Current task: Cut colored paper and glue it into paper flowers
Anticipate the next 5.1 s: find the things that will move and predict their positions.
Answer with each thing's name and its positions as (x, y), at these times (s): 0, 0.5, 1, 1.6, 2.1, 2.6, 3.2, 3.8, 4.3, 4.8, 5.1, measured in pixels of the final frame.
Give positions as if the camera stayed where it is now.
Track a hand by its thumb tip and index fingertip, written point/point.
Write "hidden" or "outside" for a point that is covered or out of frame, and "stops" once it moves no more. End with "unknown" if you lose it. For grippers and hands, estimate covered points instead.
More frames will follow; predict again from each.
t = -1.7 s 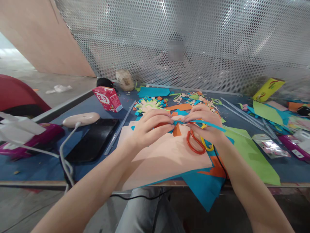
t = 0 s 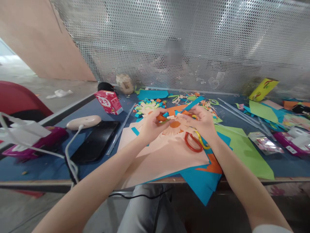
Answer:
peach and orange paper flower with blue strips: (175, 124) (175, 124) (176, 125) (179, 126) (177, 127) (181, 125) (181, 124) (180, 123) (206, 119) (198, 121) (196, 121)
left hand: (172, 120)/(168, 113) (172, 121)/(168, 114) (173, 122)/(170, 114) (166, 110)/(169, 111) (173, 127)/(172, 117) (173, 124)/(172, 121) (173, 124)/(172, 119) (175, 124)/(175, 117) (167, 115)/(169, 104) (169, 119)/(172, 108) (169, 119)/(173, 110)
right hand: (180, 117)/(185, 112) (181, 116)/(184, 110) (180, 117)/(182, 109) (182, 116)/(186, 109) (182, 117)/(186, 110) (186, 113)/(189, 108) (186, 112)/(190, 108) (187, 113)/(190, 107) (214, 102)/(206, 100) (205, 105)/(200, 103) (202, 109)/(203, 103)

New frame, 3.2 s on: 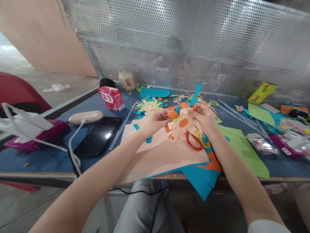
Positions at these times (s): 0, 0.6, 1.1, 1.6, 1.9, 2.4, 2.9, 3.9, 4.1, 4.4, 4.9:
peach and orange paper flower with blue strips: (183, 122) (182, 122) (208, 118) (200, 120) (198, 121) (196, 120) (195, 119) (194, 119) (194, 119) (194, 119) (196, 117)
left hand: (176, 122)/(175, 117) (177, 122)/(178, 115) (171, 113)/(173, 102) (173, 117)/(175, 107) (172, 117)/(176, 108) (173, 119)/(175, 107) (171, 113)/(174, 110) (170, 111)/(168, 113) (170, 111)/(171, 111) (173, 116)/(173, 118) (175, 115)/(176, 118)
right hand: (189, 111)/(192, 107) (189, 112)/(192, 107) (216, 102)/(208, 101) (208, 105)/(202, 103) (205, 108)/(206, 103) (204, 110)/(204, 103) (203, 110)/(202, 102) (202, 109)/(202, 102) (202, 110)/(202, 102) (202, 109)/(203, 102) (205, 107)/(205, 101)

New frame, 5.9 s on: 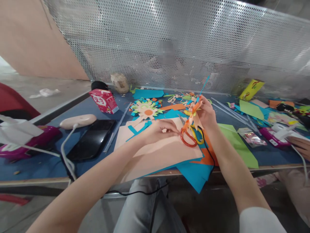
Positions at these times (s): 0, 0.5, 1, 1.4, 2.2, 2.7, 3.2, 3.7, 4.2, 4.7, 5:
peach and orange paper flower with blue strips: (192, 114) (192, 112) (184, 110) (183, 112) (175, 118) (174, 119) (173, 118) (171, 112) (169, 105) (153, 98) (157, 100)
left hand: (179, 135)/(182, 136) (208, 194)/(220, 196) (171, 107)/(171, 101) (162, 110)/(165, 104) (173, 120)/(170, 115) (172, 118)/(168, 120) (172, 118)/(170, 118) (165, 108)/(163, 112) (164, 110)/(160, 106) (154, 104)/(146, 101) (156, 105)/(149, 100)
right hand: (198, 104)/(199, 99) (201, 102)/(201, 97) (193, 102)/(195, 100) (190, 104)/(193, 102) (182, 109)/(185, 106) (180, 111)/(184, 107) (179, 111)/(184, 110) (182, 114)/(181, 115) (179, 119)/(176, 119) (198, 112)/(201, 114) (192, 119)/(197, 122)

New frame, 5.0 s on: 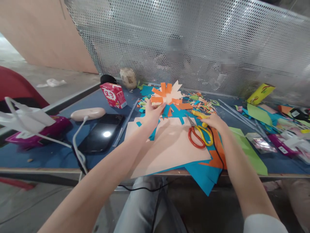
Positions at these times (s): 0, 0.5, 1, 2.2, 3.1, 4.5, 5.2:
peach and orange paper flower with blue strips: (168, 98) (167, 97) (163, 95) (165, 97) (165, 96) (168, 98) (174, 103)
yellow hot glue gun: (202, 116) (205, 101) (193, 101) (188, 106) (188, 106) (198, 117) (196, 115)
left hand: (167, 103)/(159, 98) (166, 102)/(158, 97) (163, 101)/(155, 97) (164, 102)/(157, 99) (164, 102)/(157, 97) (164, 102)/(151, 94) (171, 107)/(165, 101)
right hand: (200, 120)/(204, 123) (203, 110)/(206, 105) (192, 111)/(198, 105) (188, 115)/(190, 106) (188, 116)/(191, 107) (197, 114)/(204, 120) (185, 122)/(181, 117)

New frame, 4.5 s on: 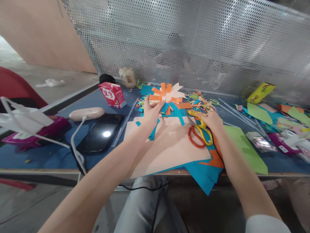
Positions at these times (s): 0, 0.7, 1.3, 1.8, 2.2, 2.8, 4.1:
peach and orange paper flower with blue strips: (168, 97) (174, 103) (173, 101) (182, 111) (188, 110) (178, 124) (185, 117)
left hand: (164, 101)/(151, 93) (171, 106)/(165, 100) (168, 103)/(166, 101) (177, 109)/(169, 99) (152, 87)/(158, 89) (167, 106)/(180, 95) (164, 96)/(166, 104)
right hand: (197, 113)/(204, 119) (185, 122)/(181, 116) (191, 115)/(190, 111) (190, 117)/(185, 112) (192, 111)/(192, 110) (183, 125)/(184, 125) (190, 116)/(186, 115)

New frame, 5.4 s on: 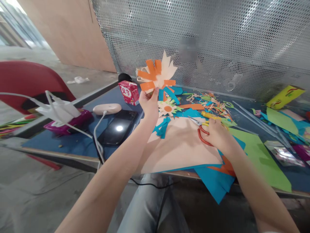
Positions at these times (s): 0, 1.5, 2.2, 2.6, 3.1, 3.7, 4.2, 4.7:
peach and orange paper flower with blue strips: (159, 80) (178, 86) (176, 86) (174, 84) (166, 83) (167, 86) (161, 80) (161, 82)
scissors with red and yellow handles: (204, 131) (195, 121) (194, 121) (192, 123) (193, 123) (194, 122) (194, 122) (191, 128)
left hand: (157, 88)/(154, 88) (174, 94)/(169, 89) (173, 93)/(169, 88) (170, 92)/(167, 87) (164, 90)/(159, 89) (165, 92)/(160, 93) (159, 85)/(154, 84) (161, 86)/(152, 76)
right hand: (203, 131)/(206, 125) (193, 126)/(204, 110) (193, 127)/(202, 110) (191, 129)/(203, 109) (190, 128)/(202, 110) (193, 128)/(204, 109) (191, 133)/(203, 108) (190, 136)/(196, 112)

